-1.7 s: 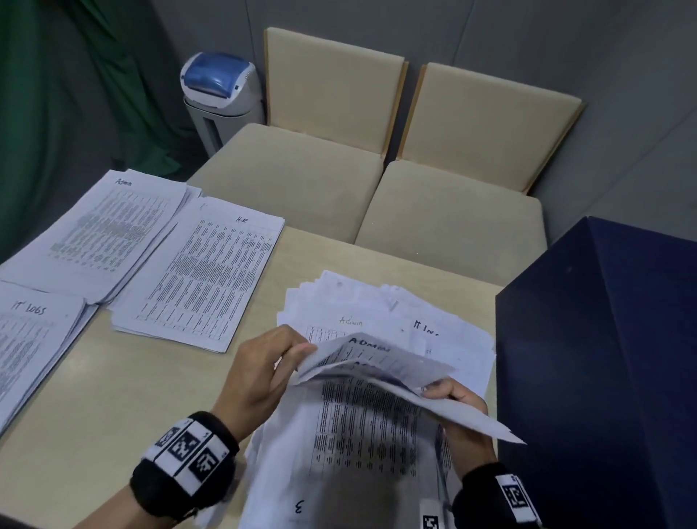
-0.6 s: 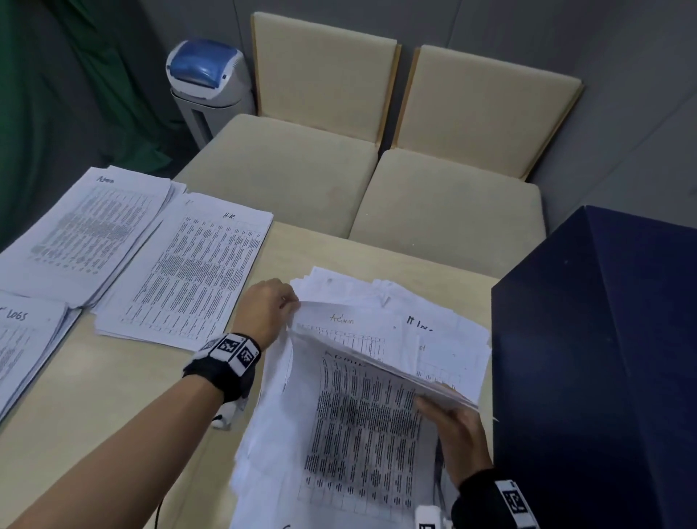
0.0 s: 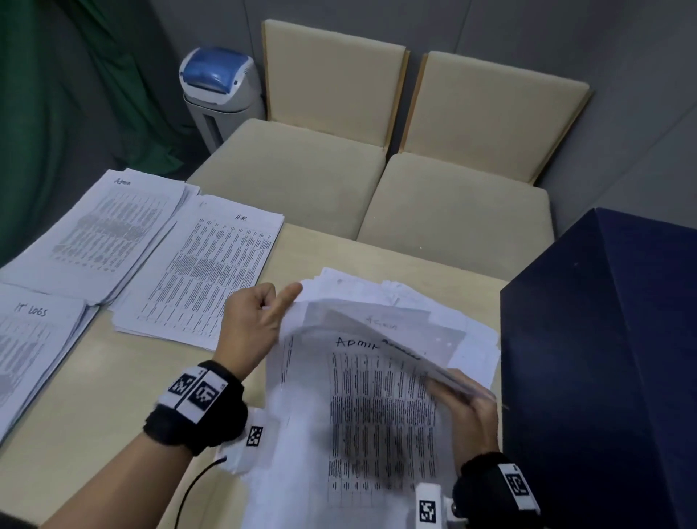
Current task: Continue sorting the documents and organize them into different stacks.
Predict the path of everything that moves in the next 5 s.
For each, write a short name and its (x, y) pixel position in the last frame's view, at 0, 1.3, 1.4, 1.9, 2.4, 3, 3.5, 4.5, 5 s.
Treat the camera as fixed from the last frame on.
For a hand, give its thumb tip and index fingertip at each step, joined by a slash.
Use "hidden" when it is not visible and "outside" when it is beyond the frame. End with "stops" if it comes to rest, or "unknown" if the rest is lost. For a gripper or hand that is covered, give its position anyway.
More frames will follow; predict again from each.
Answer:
bundle of printed sheets headed ADMIN in black: (376, 420) (370, 461) (372, 457) (369, 455) (371, 468) (380, 448) (368, 442) (372, 429) (371, 428)
left hand: (302, 284)/(263, 317) (300, 342)/(284, 339) (303, 342)/(288, 344) (281, 363)/(269, 370) (266, 356)/(272, 349) (326, 364)/(316, 361) (314, 379)/(302, 377) (313, 346)/(294, 352) (319, 343)/(275, 360)
right hand: (428, 386)/(426, 385) (431, 417)/(424, 418) (430, 417)/(424, 422) (438, 419)/(429, 425) (463, 434)/(443, 441) (446, 389)/(437, 368) (424, 405)/(426, 402) (427, 407)/(433, 406) (440, 398)/(440, 387)

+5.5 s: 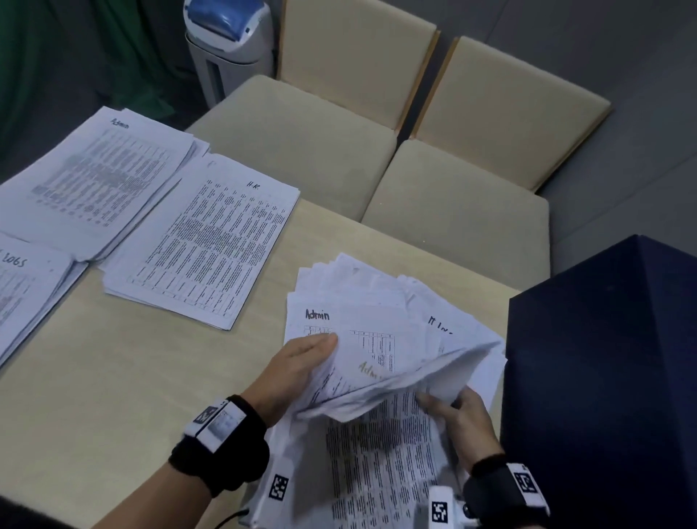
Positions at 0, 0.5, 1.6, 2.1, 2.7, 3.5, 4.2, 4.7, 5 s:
left hand: (333, 335)/(354, 353) (315, 314)/(307, 302) (317, 330)/(331, 339) (311, 357)/(312, 346) (313, 363)/(301, 365) (329, 349)/(352, 354) (324, 331)/(310, 314) (317, 387)/(323, 360) (313, 346)/(325, 352)
right hand: (417, 398)/(422, 379) (435, 419)/(429, 415) (426, 417)/(428, 408) (432, 413)/(435, 405) (430, 413)/(432, 408) (432, 417)/(440, 401) (428, 419)/(429, 404) (432, 407)/(432, 369) (426, 407)/(439, 407)

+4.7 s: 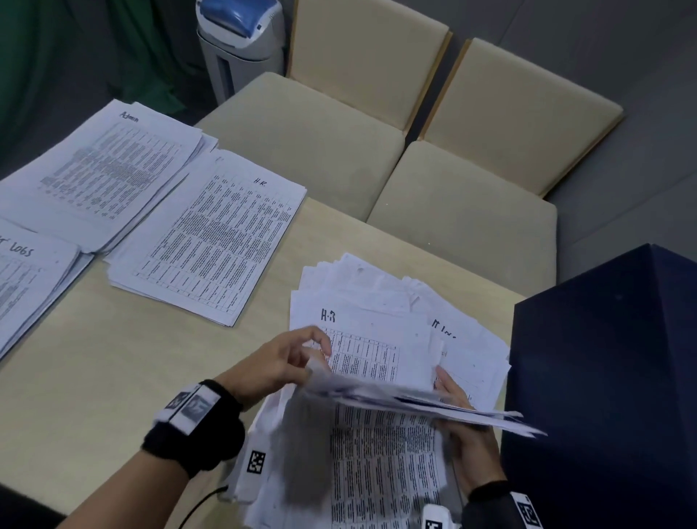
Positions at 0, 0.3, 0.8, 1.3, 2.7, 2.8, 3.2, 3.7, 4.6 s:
bundle of printed sheets headed ADMIN in black: (381, 442) (382, 439) (394, 392) (411, 353) (121, 196) (85, 160) (126, 182) (99, 171) (99, 171)
printed sheets headed H.R: (365, 354) (365, 354) (365, 354) (365, 354) (365, 354) (365, 354) (365, 354) (365, 354) (346, 453)
left hand: (318, 387)/(325, 360) (316, 345)/(327, 352) (345, 379)/(347, 356) (375, 359)/(378, 316) outside outside (22, 186)/(20, 172) (90, 195)/(79, 182) (312, 365)/(303, 355)
right hand: (434, 411)/(434, 373) (428, 412)/(440, 411) (453, 410)/(450, 387) (455, 398)/(473, 381) (269, 354)/(272, 358) (286, 366)/(287, 374) (290, 390)/(295, 390) (337, 371)/(338, 377) (408, 393)/(420, 401)

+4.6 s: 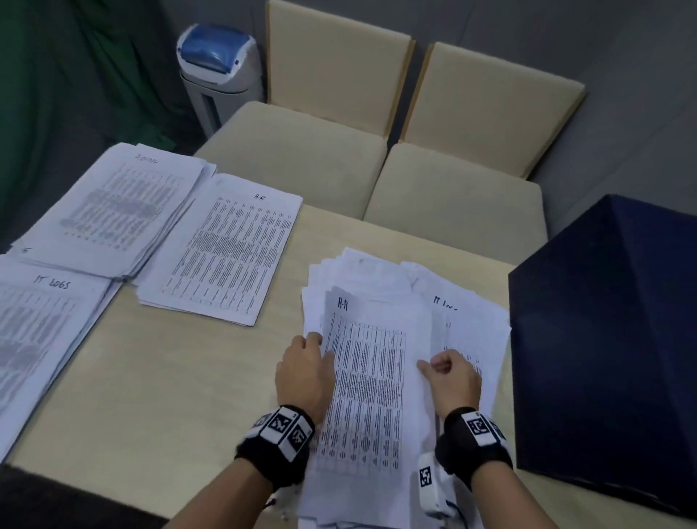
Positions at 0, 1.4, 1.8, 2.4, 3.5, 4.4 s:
printed sheets headed H.R: (368, 395) (383, 381) (295, 277) (225, 255) (216, 255) (216, 255)
bundle of printed sheets headed ADMIN in red: hidden hidden (375, 392) (375, 392) (399, 419) (406, 411)
left hand: (329, 347)/(320, 340) (339, 323)/(336, 350) (255, 276)/(254, 280) (220, 245)/(207, 232) (348, 359)/(323, 350) (364, 365)/(358, 370)
right hand: (420, 362)/(431, 367) (445, 357)/(452, 351) (418, 345)/(421, 339) (416, 359)/(436, 365) (459, 395)/(463, 402) (459, 383)/(459, 379)

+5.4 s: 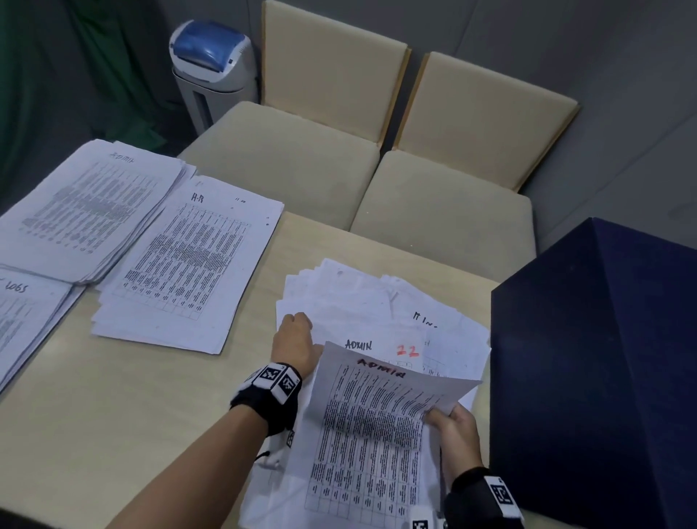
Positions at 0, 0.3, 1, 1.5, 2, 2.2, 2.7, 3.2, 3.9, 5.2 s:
bundle of printed sheets headed ADMIN in red: (368, 436) (370, 438) (372, 453) (372, 449) (375, 449) (373, 449) (372, 450) (375, 447) (376, 435) (368, 448)
left hand: (307, 337)/(306, 323) (316, 348)/(321, 346) (328, 348)/(313, 329) (331, 362)/(326, 354) (317, 329)/(302, 324) (324, 349)/(307, 329) (328, 351)/(309, 322) (321, 347)/(313, 326) (336, 349)/(320, 349) (293, 378)/(283, 379)
right hand: (424, 421)/(419, 409) (422, 421)/(423, 414) (421, 418)/(434, 428) (426, 421)/(421, 403) (424, 415)/(437, 410) (425, 421)/(433, 392) (426, 425)/(426, 395) (427, 418)/(425, 393) (426, 413)/(421, 391) (420, 419)/(424, 414)

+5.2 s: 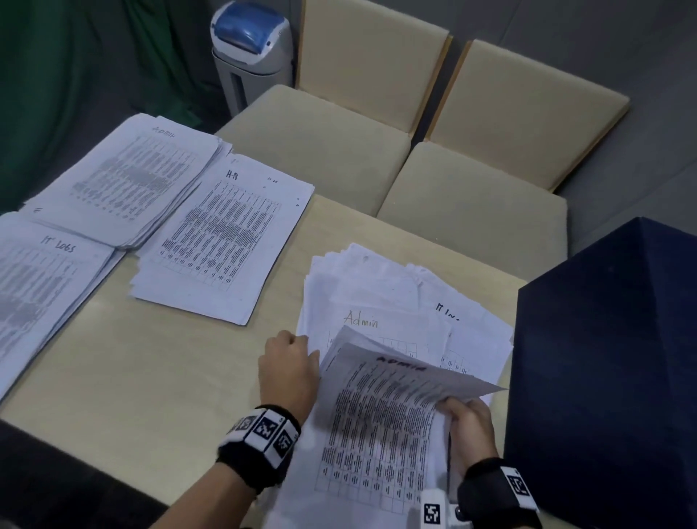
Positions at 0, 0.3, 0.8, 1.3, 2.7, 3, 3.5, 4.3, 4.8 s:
bundle of printed sheets headed ADMIN in red: (381, 431) (380, 422) (380, 423) (396, 422) (383, 435) (386, 425) (396, 431) (447, 311) (433, 358)
left hand: (314, 355)/(305, 355) (318, 346)/(309, 344) (325, 336)/(320, 340) (350, 366)/(346, 362) (344, 345)/(322, 335) (359, 348)/(343, 349) (344, 343)/(326, 340) (347, 323)/(365, 272) (302, 284)/(336, 292)
right hand: (436, 408)/(440, 404) (434, 412)/(436, 401) (436, 417)/(440, 407) (460, 413)/(467, 405) (439, 427)/(435, 387) (445, 418)/(450, 376) (448, 423)/(458, 420) (499, 327)/(493, 303) (456, 359)/(460, 356)

